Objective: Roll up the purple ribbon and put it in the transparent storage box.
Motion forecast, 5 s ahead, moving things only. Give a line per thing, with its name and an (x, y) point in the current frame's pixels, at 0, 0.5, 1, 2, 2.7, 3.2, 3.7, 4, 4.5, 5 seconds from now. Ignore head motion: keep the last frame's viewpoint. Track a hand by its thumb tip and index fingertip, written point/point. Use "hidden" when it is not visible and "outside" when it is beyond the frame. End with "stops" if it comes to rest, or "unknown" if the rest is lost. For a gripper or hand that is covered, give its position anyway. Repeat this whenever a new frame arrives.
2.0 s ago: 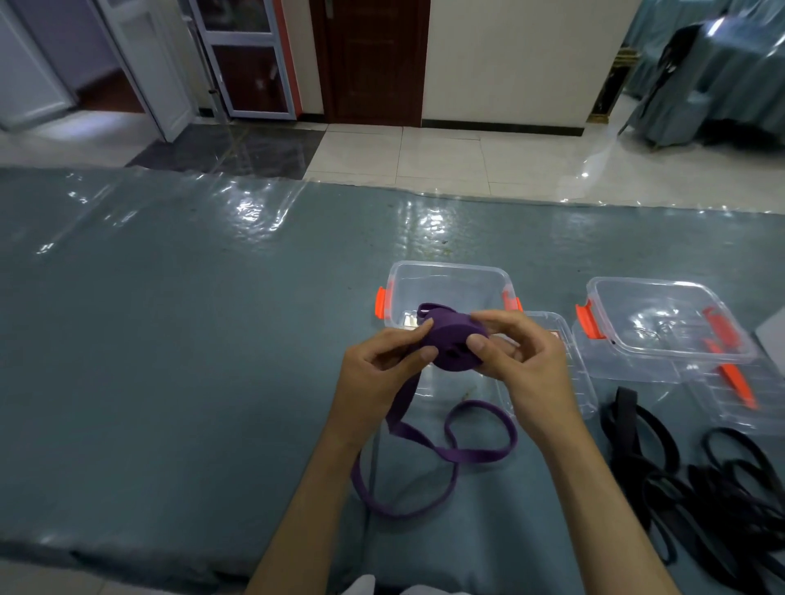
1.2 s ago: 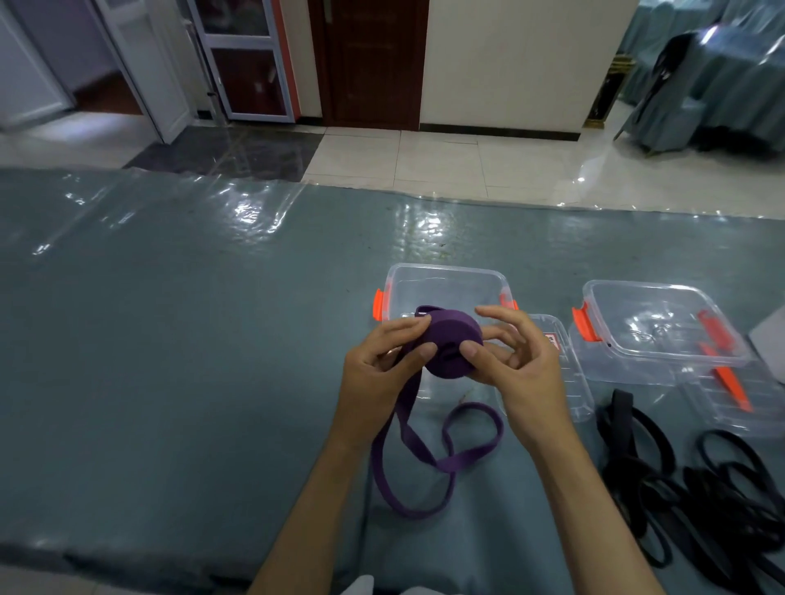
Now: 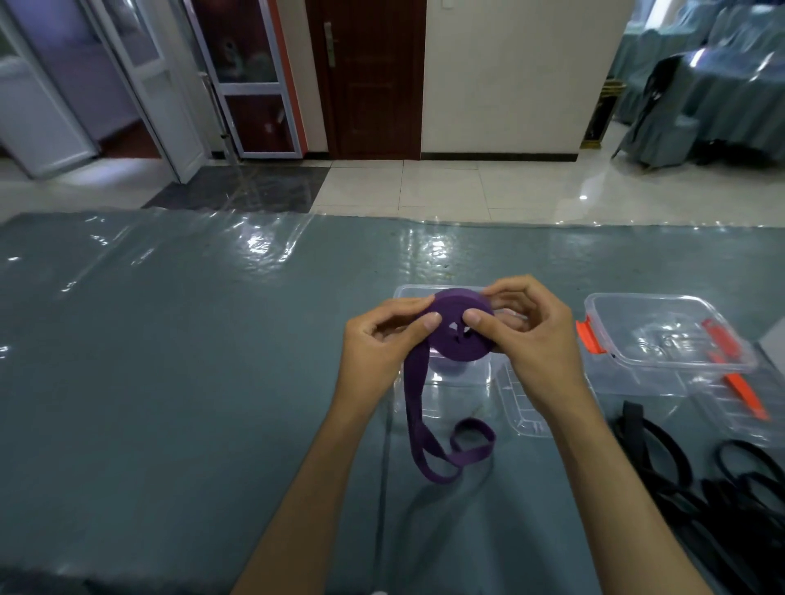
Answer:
purple ribbon: (459, 328) (460, 308) (460, 308) (433, 290) (480, 288) (502, 311) (517, 319) (516, 319) (510, 320) (475, 327)
left hand: (436, 321)/(432, 297) (447, 297)/(445, 265) (443, 298)/(440, 267) (397, 455)/(384, 421) (379, 431)/(378, 433) (345, 445)/(345, 438) (319, 447)/(315, 439) (314, 457)/(309, 463) (312, 442)/(310, 445) (343, 389)/(339, 379)
right hand: (465, 310)/(485, 296) (477, 294)/(493, 260) (474, 292)/(488, 265) (444, 273)/(451, 245) (488, 266)/(498, 238) (511, 294)/(521, 274) (525, 303)/(535, 283) (525, 303)/(536, 282) (517, 303)/(528, 283) (486, 311)/(490, 280)

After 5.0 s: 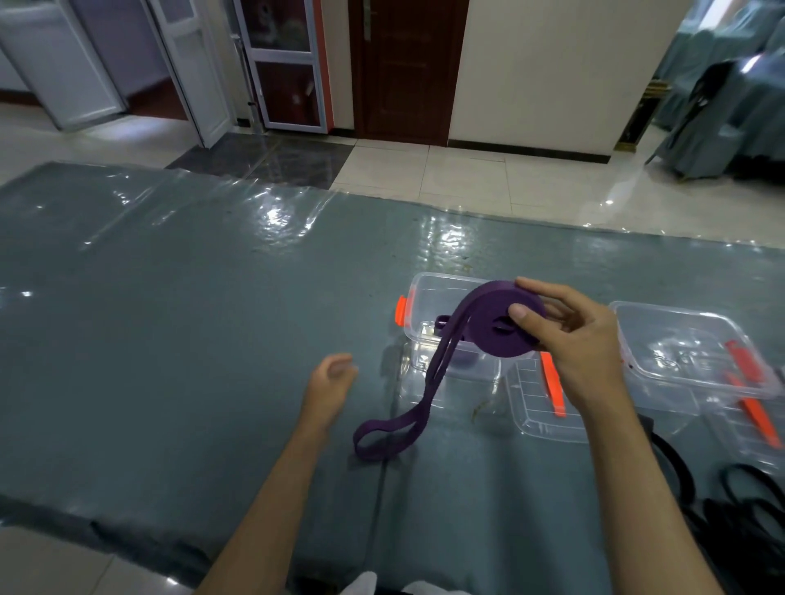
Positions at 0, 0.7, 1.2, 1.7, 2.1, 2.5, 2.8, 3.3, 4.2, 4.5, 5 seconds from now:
purple ribbon: (502, 321) (488, 348) (476, 355) (474, 347) (479, 332) (478, 328) (467, 335) (465, 339) (461, 338) (461, 347) (455, 361)
left hand: (356, 369)/(352, 358) (466, 347)/(471, 308) (464, 346)/(456, 328) (450, 352)/(442, 330) (450, 343)/(449, 316) (450, 333)/(446, 310) (444, 321)/(435, 305) (443, 324)/(436, 306) (432, 331)/(429, 308) (430, 343)/(428, 321) (428, 352)/(428, 324)
right hand: (517, 307)/(523, 275) (500, 332)/(499, 304) (487, 351)/(499, 324) (484, 343)/(498, 310) (482, 333)/(508, 298) (482, 329)/(509, 282) (478, 329)/(504, 315) (486, 322)/(504, 313) (474, 340)/(490, 294) (474, 346)/(495, 304) (455, 369)/(477, 316)

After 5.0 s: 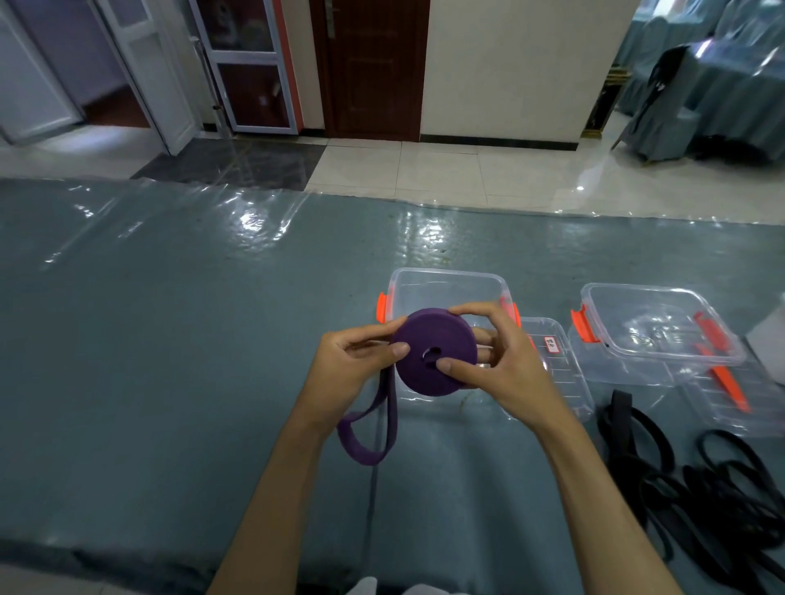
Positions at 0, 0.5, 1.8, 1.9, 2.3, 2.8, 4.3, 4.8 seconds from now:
purple ribbon: (434, 353) (441, 357) (446, 390) (451, 381) (462, 362) (471, 358) (467, 355) (459, 347)
left hand: (407, 346)/(406, 318) (409, 350)/(406, 331) (424, 360)/(420, 348) (410, 356)/(411, 346) (395, 360)/(394, 362) (414, 374)/(402, 366) (438, 370)/(426, 350) (432, 354)/(422, 335)
right hand: (435, 361)/(453, 308) (440, 364)/(461, 313) (443, 373)/(444, 335) (452, 365)/(457, 329) (467, 346)/(483, 323) (474, 345)/(488, 316) (473, 339)/(490, 318) (469, 336)/(489, 324)

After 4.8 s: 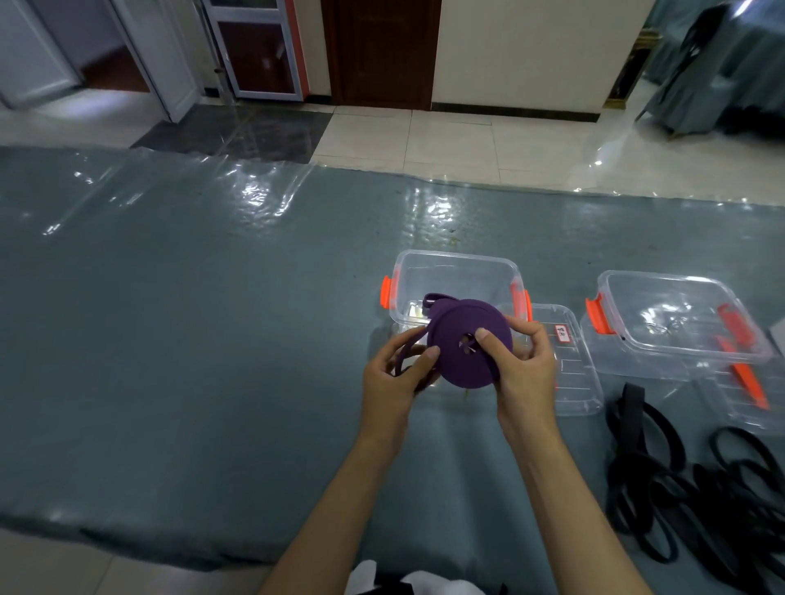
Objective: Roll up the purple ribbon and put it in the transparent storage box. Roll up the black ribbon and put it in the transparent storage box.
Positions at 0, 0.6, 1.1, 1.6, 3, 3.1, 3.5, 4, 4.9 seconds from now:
purple ribbon: (467, 343) (460, 307) (461, 285) (452, 310) stops
black ribbon: (645, 470) (645, 470) (645, 470) (645, 470) (645, 470) (645, 470) (626, 464) (629, 449) (657, 430)
left hand: (438, 349)/(427, 328) (429, 299)/(412, 291) (444, 273)/(435, 264) (436, 302)/(432, 295) (565, 435)/(566, 423) (602, 447)/(598, 434) (661, 431)/(649, 419) (661, 436)/(664, 426) (740, 452)/(644, 394)
right hand: (479, 333)/(500, 319) (469, 306)/(481, 287) (471, 293)/(478, 296) (464, 321)/(466, 322) (680, 469)/(675, 462) (703, 478)/(699, 472) (756, 471)/(748, 473) (717, 439)/(705, 427) (742, 427)/(731, 379)

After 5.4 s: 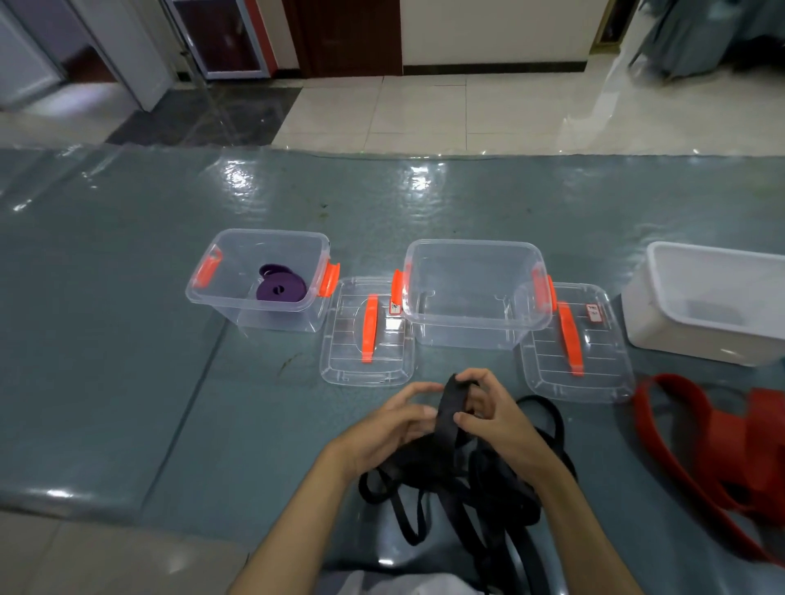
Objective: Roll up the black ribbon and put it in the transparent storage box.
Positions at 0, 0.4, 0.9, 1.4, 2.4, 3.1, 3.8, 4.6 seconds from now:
black ribbon: (446, 423) (422, 404) (425, 393) (434, 374) (441, 347) (446, 338) (459, 348) (449, 356)
left hand: (438, 415)/(446, 394) (426, 394)/(421, 380) (419, 401)/(417, 391) (439, 409)/(422, 375) (436, 367)/(440, 334) (448, 356)/(438, 343) (455, 366)/(446, 349) (463, 371)/(464, 342)
right hand: (453, 419)/(456, 385) (450, 394)/(455, 382) (438, 401)/(428, 383) (442, 375)/(443, 357) (455, 322)/(453, 311) (466, 324)/(457, 316) (482, 351)/(483, 343) (469, 359)/(459, 341)

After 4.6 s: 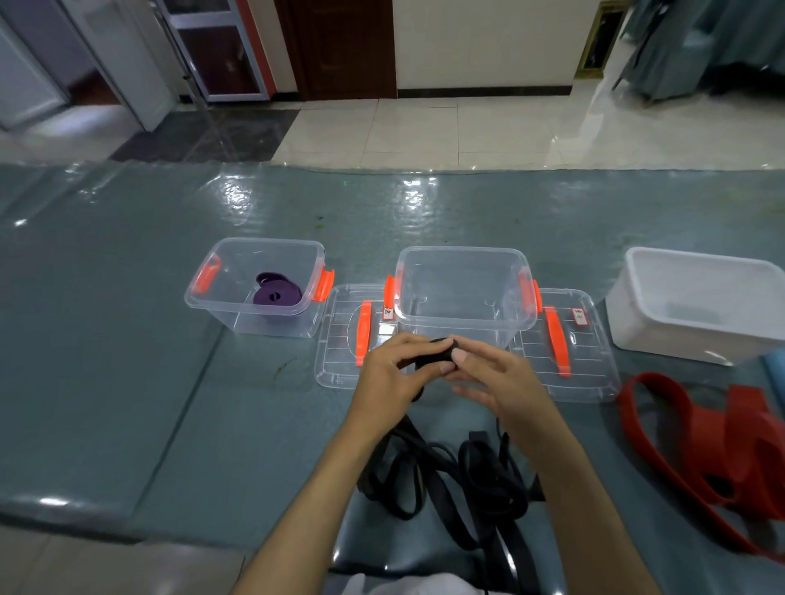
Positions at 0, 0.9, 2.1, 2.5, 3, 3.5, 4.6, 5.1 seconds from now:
black ribbon: (438, 353) (455, 329) (441, 318) (455, 318) (453, 328) (444, 333) (442, 338) (443, 328)
left hand: (448, 362)/(450, 334) (444, 337)/(445, 321) (430, 318)/(432, 300) (446, 328)/(447, 300) (433, 327)/(437, 318) (431, 344)/(430, 309) (423, 342)/(426, 314) (425, 338)/(424, 304)
right hand: (455, 350)/(446, 335) (452, 348)/(467, 322) (447, 334)/(454, 311) (466, 323)/(470, 302) (457, 326)/(465, 304) (455, 331)/(456, 312) (444, 356)/(458, 326) (458, 337)/(465, 306)

